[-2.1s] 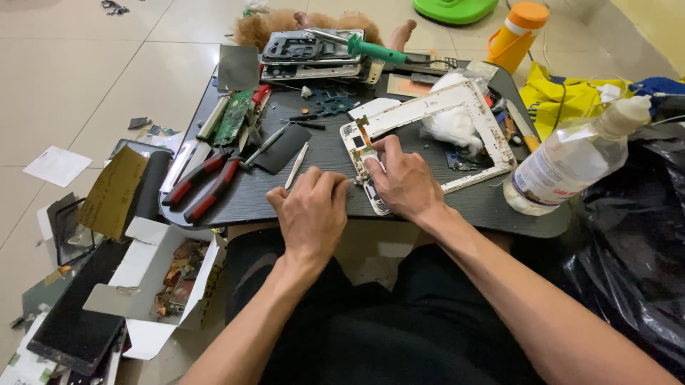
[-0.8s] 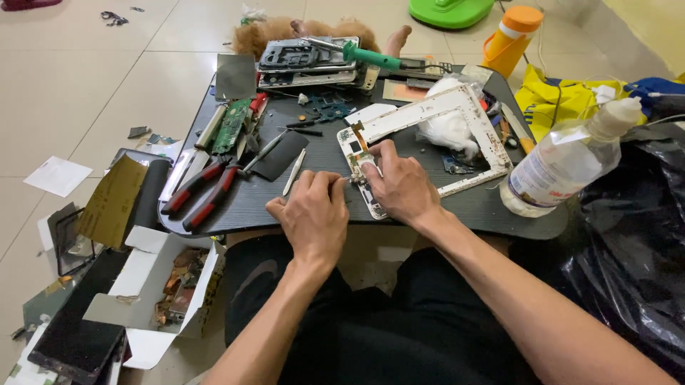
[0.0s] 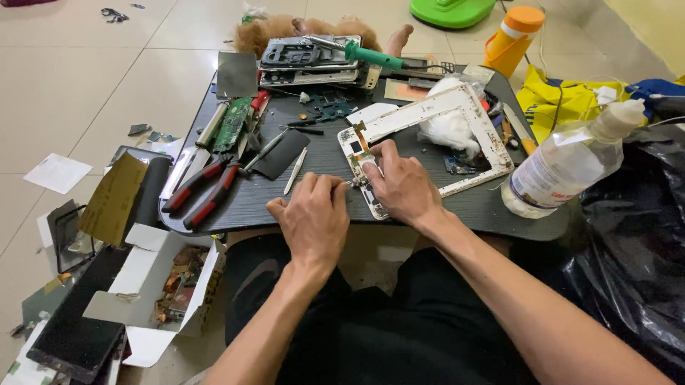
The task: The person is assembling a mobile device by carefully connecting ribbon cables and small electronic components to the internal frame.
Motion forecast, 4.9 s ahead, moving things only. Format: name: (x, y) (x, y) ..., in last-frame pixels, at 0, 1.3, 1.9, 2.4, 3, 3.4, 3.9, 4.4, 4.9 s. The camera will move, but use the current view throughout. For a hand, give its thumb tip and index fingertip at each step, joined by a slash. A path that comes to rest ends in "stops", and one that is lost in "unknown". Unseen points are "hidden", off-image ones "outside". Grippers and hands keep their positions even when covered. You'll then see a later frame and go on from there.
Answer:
metal tweezers: (345, 184) (346, 180) (337, 161) (338, 169) (335, 162) (339, 167) (335, 165) (331, 162) (326, 164)
small dirty cotton wad: (356, 182) (358, 179) (351, 157) (350, 167) (351, 160) (353, 166) (352, 164) (350, 159) (343, 160)
left hand: (341, 180)/(336, 192) (340, 179)/(337, 184) (333, 160)/(328, 167) (336, 167)/(332, 169) (337, 161)/(334, 161) (341, 167)/(337, 167) (339, 164)/(337, 166) (332, 160)/(331, 161) (329, 165)/(325, 164)
right hand: (363, 168)/(371, 156) (364, 166)/(373, 157) (364, 167)/(373, 156) (365, 169)/(372, 159) (367, 167)/(372, 156) (366, 167)/(373, 156) (366, 166)/(373, 156) (367, 165)/(372, 155) (373, 157)/(374, 149)

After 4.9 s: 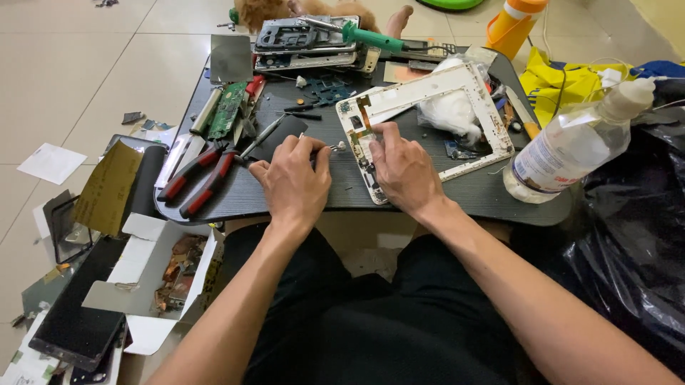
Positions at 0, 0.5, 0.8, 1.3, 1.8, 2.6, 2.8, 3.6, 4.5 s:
metal tweezers: (324, 150) (321, 149) (319, 160) (318, 158) (329, 167) (333, 164) (332, 162) (337, 163) (354, 164)
left hand: (327, 150)/(323, 150) (325, 153)/(321, 146) (321, 164)/(317, 161) (321, 157)/(321, 164) (337, 166)/(335, 162) (337, 163)/(339, 159) (337, 163)/(339, 159) (346, 168)/(337, 175) (357, 166)/(349, 175)
right hand: (372, 142)/(373, 134) (373, 143)/(372, 135) (373, 145)/(373, 137) (369, 147)/(375, 131) (369, 146)/(376, 151) stops

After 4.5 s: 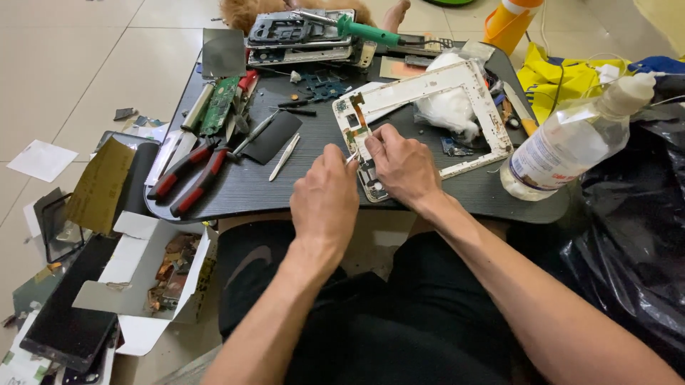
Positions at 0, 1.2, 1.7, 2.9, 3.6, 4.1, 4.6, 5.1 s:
white tablet frame with ribbon cable: (421, 122) (420, 122) (421, 123) (423, 121) (443, 106) (433, 118) (426, 120) (422, 116)
metal tweezers: (349, 160) (339, 155) (325, 142) (315, 156) (314, 165) stops
left hand: (352, 163)/(344, 173) (349, 159)/(338, 171) (328, 146)/(328, 146) (318, 166)/(312, 155) (299, 155)/(289, 148) (289, 161)/(287, 151) (289, 161)/(283, 151) (251, 148)/(246, 142)
right hand: (366, 138)/(372, 146) (364, 142)/(371, 148) (365, 141)/(373, 147) (355, 144)/(372, 143) (357, 125)/(365, 114) (364, 133)/(382, 128) (350, 163)/(374, 147) (357, 171)/(371, 146)

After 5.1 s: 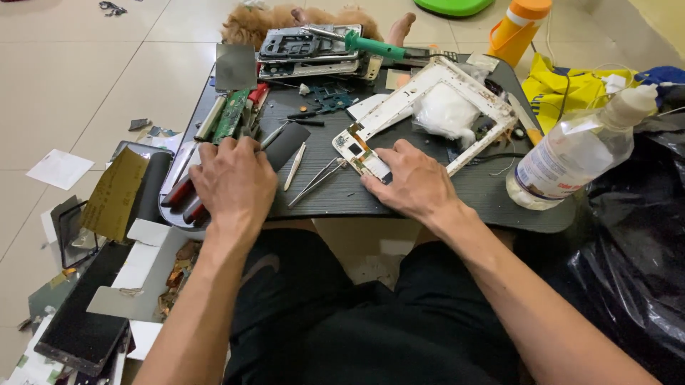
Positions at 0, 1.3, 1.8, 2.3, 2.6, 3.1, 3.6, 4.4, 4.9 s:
gray precision screwdriver: (269, 140) (328, 136) (330, 136) (326, 137) (327, 136) (353, 132) (372, 129) (369, 133) (353, 143)
curved black sheet: (286, 145) (268, 166) (276, 157) stops
left hand: (261, 158)/(256, 152) (340, 123)/(333, 113) (341, 125)/(335, 112) (337, 124)/(331, 113) (338, 125)/(332, 111) (369, 127)/(365, 110) (356, 147)/(359, 143) (353, 149)/(357, 144) (359, 131)/(367, 108)
right hand: (363, 180)/(377, 156) (372, 159)/(363, 154) (371, 161)/(363, 156) (373, 161)/(364, 157) (372, 161)/(363, 156) (356, 168)/(358, 162) (363, 159)/(365, 166) (363, 163)/(366, 166) (361, 168)/(361, 167)

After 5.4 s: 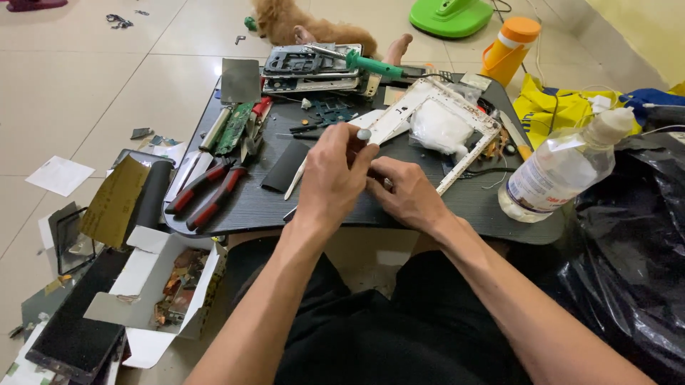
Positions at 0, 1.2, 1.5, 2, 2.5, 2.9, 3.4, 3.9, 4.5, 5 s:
gray precision screwdriver: (362, 148) (366, 153) (331, 166) (329, 204) (336, 202) (342, 203) (335, 204) (331, 207) (284, 162) (302, 171)
left hand: (372, 145)/(363, 138) (375, 155)/(372, 149) (363, 165)/(340, 166) (341, 206)/(340, 199) (344, 203)/(352, 196) (348, 204)/(353, 199) (343, 202)/(350, 196) (343, 204)/(351, 197) (285, 171)/(284, 155) (315, 187)/(310, 175)
right hand: (362, 179)/(365, 183) (366, 174)/(363, 178) (369, 174)/(371, 160) (370, 191)/(382, 171) (369, 193)/(382, 171) (370, 193)/(381, 173) (369, 193)/(377, 172) (374, 194)/(376, 174) (373, 194)/(380, 174) (371, 195)/(384, 176)

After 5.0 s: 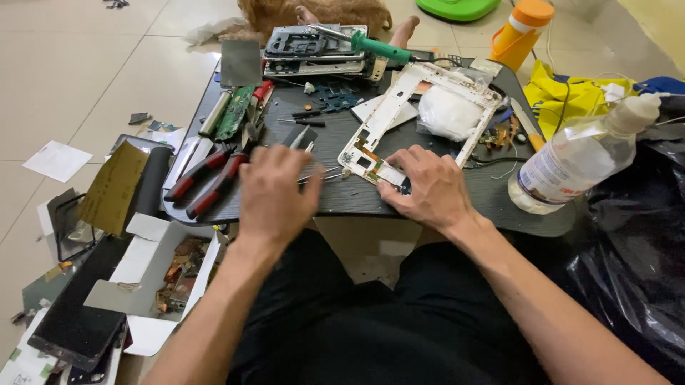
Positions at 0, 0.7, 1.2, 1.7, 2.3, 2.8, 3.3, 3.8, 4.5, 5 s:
metal tweezers: (324, 174) (333, 174) (366, 187) (365, 186) (367, 187) (369, 188) (372, 188) hidden hidden hidden
left hand: (320, 175)/(314, 162) (334, 180)/(335, 178) (361, 195)/(365, 191) (362, 192)/(364, 192) (362, 195)/(366, 194) (362, 194)/(364, 194) (362, 191)/(370, 185) (372, 192)/(378, 187) (371, 175)/(377, 179) (367, 174)/(373, 177)

